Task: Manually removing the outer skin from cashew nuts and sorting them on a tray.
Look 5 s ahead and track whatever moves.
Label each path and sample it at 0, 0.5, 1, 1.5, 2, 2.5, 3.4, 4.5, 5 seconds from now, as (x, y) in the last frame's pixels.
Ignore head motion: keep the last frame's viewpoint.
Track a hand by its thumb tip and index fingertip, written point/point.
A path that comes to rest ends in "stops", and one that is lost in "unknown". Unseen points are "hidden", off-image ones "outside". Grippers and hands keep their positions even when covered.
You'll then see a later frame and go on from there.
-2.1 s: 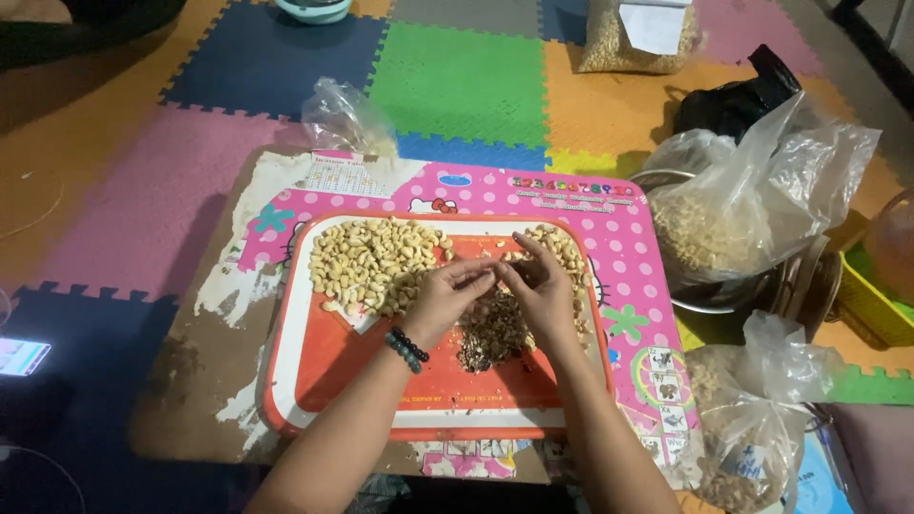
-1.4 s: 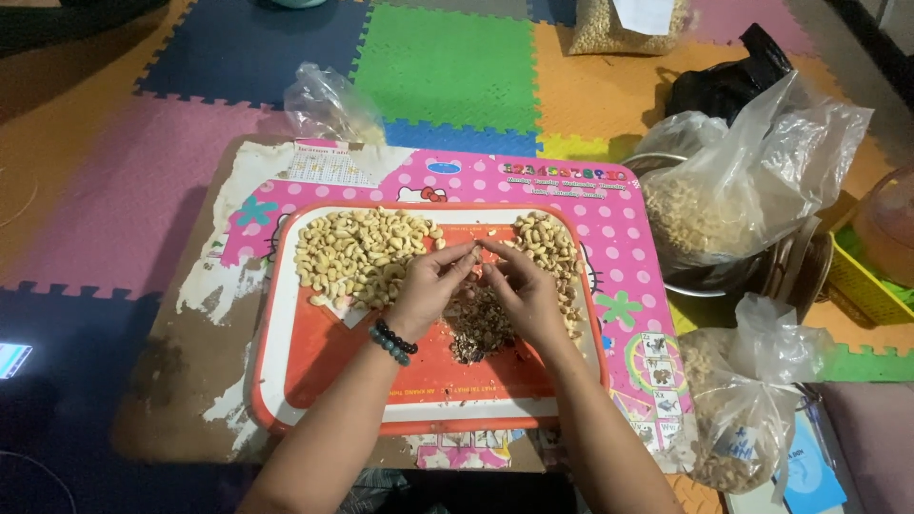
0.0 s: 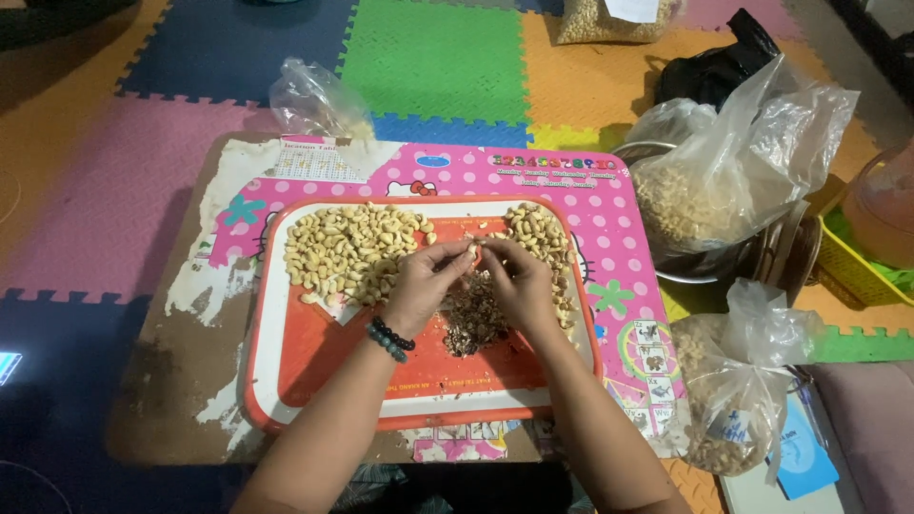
cashew nut: (474, 253) (469, 248) (465, 246) (467, 245) (466, 248) (466, 253) (455, 254) (454, 247) (464, 254)
left hand: (473, 255)/(473, 246) (468, 258)/(466, 247) (461, 251)/(462, 239) (463, 253)/(463, 242) (462, 252)/(464, 249) (463, 255)/(464, 253) (449, 242)/(460, 246) (447, 240)/(454, 249) (459, 240)/(462, 254)
right hand: (484, 252)/(478, 242) (479, 259)/(476, 244) (477, 256)/(474, 236) (472, 259)/(471, 238) (480, 253)/(473, 234) (481, 255)/(475, 241) (469, 267)/(463, 254) (489, 255)/(483, 235) (475, 260)/(469, 243)

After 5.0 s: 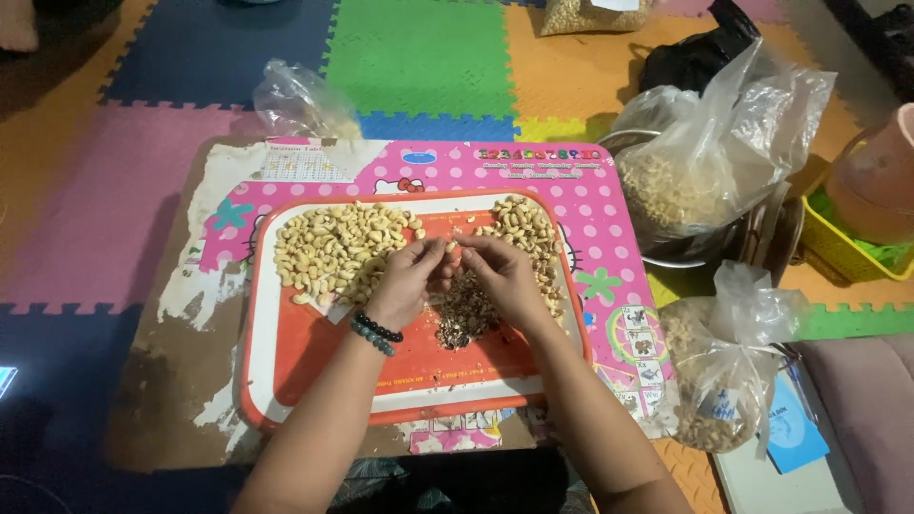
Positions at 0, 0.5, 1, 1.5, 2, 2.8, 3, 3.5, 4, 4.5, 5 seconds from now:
cashew nut: (451, 247) (412, 224) hidden hidden hidden hidden hidden hidden hidden hidden hidden
left hand: (446, 234)/(450, 248) (413, 235)/(409, 220) (482, 285)/(493, 273) (460, 250)/(463, 237) (447, 236)/(453, 233) (454, 243)/(456, 231) (455, 241)/(457, 231) (458, 244)/(457, 227) (447, 241)/(448, 222) (455, 245)/(454, 227) (458, 244)/(458, 230)
right hand: (462, 252)/(455, 236) (534, 228)/(542, 203) (510, 243)/(500, 217) (464, 257)/(488, 209) (466, 251)/(462, 230) (459, 252)/(456, 239) (466, 256)/(460, 242) (462, 252)/(461, 229) (472, 247)/(471, 224) (458, 254)/(457, 236) (470, 247)/(466, 235)

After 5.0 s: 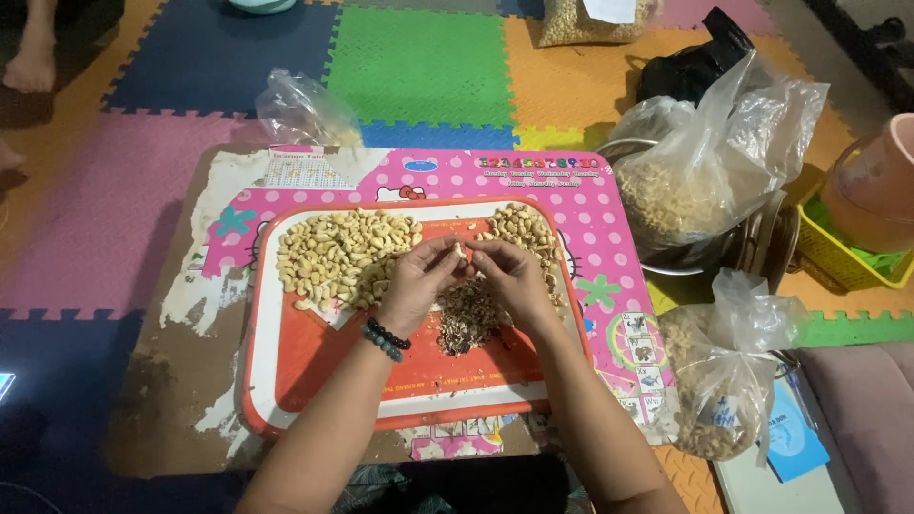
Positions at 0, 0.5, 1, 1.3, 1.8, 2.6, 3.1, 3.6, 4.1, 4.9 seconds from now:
cashew nut: (460, 250) (459, 248) (456, 246) (458, 249) (456, 252) (411, 224) hidden hidden hidden hidden
small peeling knife: hidden hidden hidden hidden hidden (542, 242) (565, 306) hidden hidden hidden
left hand: (461, 252)/(461, 238) (457, 256)/(457, 241) (458, 249)/(459, 238) (455, 251)/(456, 237) (447, 250)/(455, 237) (415, 235)/(407, 217) (468, 279)/(482, 256) (469, 259)/(467, 242) (451, 249)/(456, 239) (453, 250)/(458, 247)
right hand: (473, 255)/(469, 243) (469, 258)/(465, 248) (464, 261)/(460, 244) (470, 260)/(466, 242) (478, 259)/(473, 241) (523, 236)/(536, 206) (488, 261)/(488, 228) (469, 265)/(481, 220) (473, 262)/(466, 238) (464, 266)/(461, 245)

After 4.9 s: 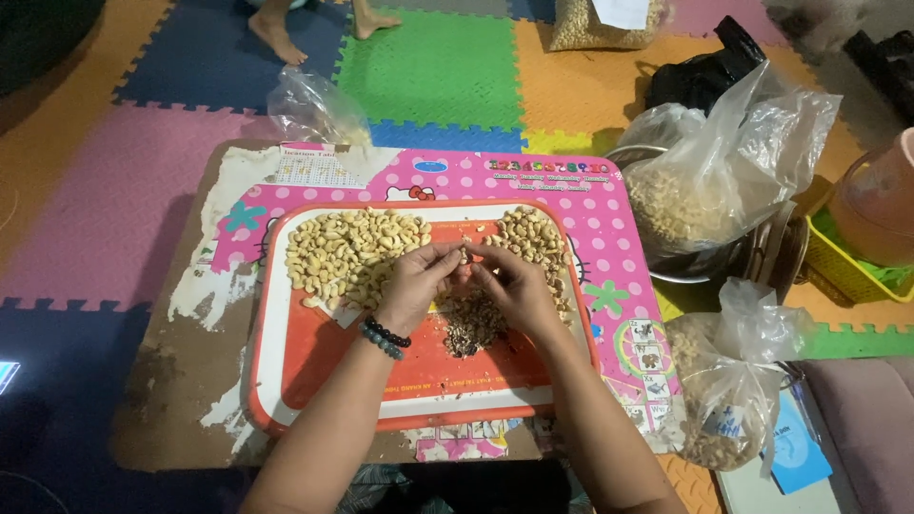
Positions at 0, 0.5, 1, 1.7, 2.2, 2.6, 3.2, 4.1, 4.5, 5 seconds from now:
cashew nut: (464, 254) (461, 252) (462, 253) (463, 253) (463, 254) (456, 245) (465, 246) (429, 238) (442, 238) (442, 238)
small peeling knife: hidden hidden hidden hidden hidden hidden hidden (551, 245) (579, 306) hidden
left hand: (457, 251)/(462, 248) (455, 251)/(458, 245) (453, 251)/(458, 242) (456, 250)/(463, 239) (458, 252)/(461, 246) (451, 246)/(454, 238) (460, 251)/(462, 247) (436, 248)/(427, 228) (467, 275)/(471, 262) (466, 263)/(466, 253)
right hand: (469, 267)/(465, 247) (480, 263)/(471, 243) (472, 269)/(467, 243) (478, 271)/(467, 248) (477, 275)/(467, 248) (474, 265)/(466, 243) (480, 261)/(476, 242) (529, 241)/(542, 210) (500, 271)/(502, 230) (482, 264)/(491, 219)

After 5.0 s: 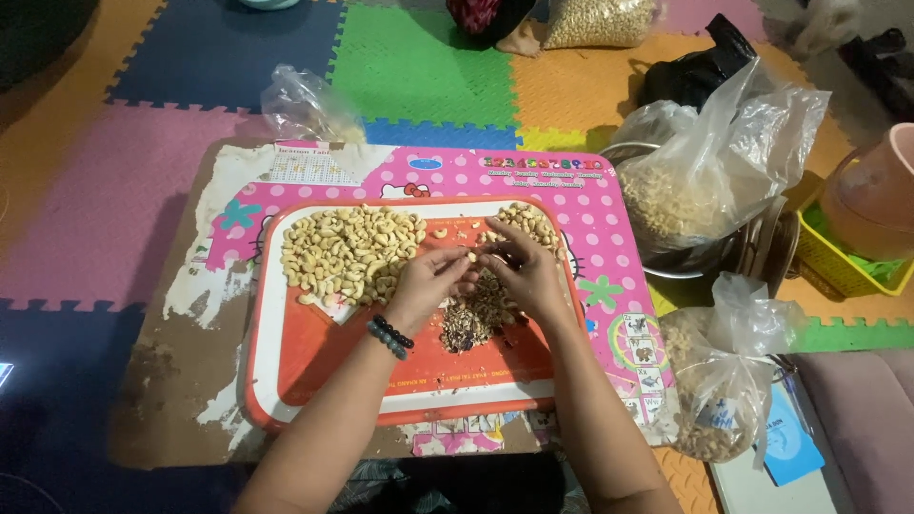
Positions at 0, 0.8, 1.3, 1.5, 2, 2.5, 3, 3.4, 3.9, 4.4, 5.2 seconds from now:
cashew nut: (471, 258) (460, 251) (463, 250) (462, 249) (460, 249) (432, 249) (438, 247) hidden hidden hidden hidden
small peeling knife: hidden hidden hidden hidden hidden hidden (554, 239) (566, 287) hidden hidden hidden
left hand: (463, 261)/(463, 251) (464, 257)/(458, 243) (466, 257)/(460, 244) (468, 257)/(458, 241) (467, 262)/(458, 240) (437, 253)/(440, 234) (433, 255)/(434, 231) (452, 255)/(466, 238) (456, 250)/(462, 234) (465, 254)/(468, 252) (451, 244)/(458, 250)
right hand: (479, 261)/(488, 216) (472, 266)/(466, 241) (481, 258)/(472, 241) (473, 262)/(467, 240) (474, 260)/(468, 241) (527, 250)/(534, 221) (542, 237)/(549, 211) (496, 253)/(489, 223) (481, 255)/(489, 215) (468, 260)/(484, 219) (474, 252)/(467, 231)

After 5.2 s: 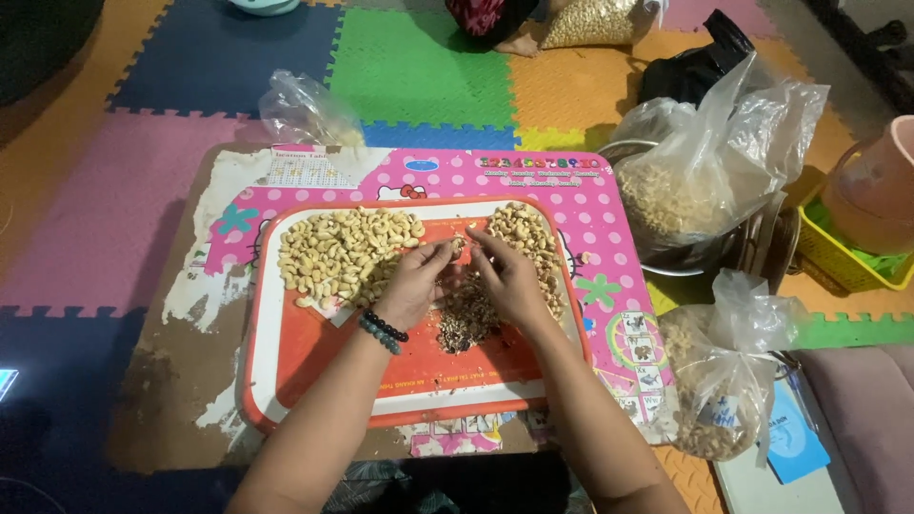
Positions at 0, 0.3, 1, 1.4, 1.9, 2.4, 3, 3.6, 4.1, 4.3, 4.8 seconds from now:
left hand: (448, 242)/(455, 249) (455, 246)/(459, 246) (457, 248)/(464, 250) (456, 246)/(464, 252) (452, 241)/(459, 246) (455, 247)/(456, 247) (457, 252)/(457, 240) stops
right hand: (471, 250)/(464, 230) (469, 255)/(463, 235) (475, 258)/(465, 243) (476, 258)/(467, 241) (465, 257)/(458, 236) (467, 259)/(458, 240) (471, 257)/(461, 240) (470, 260)/(463, 238) (466, 263)/(461, 240) (466, 262)/(461, 243) (467, 263)/(462, 249)

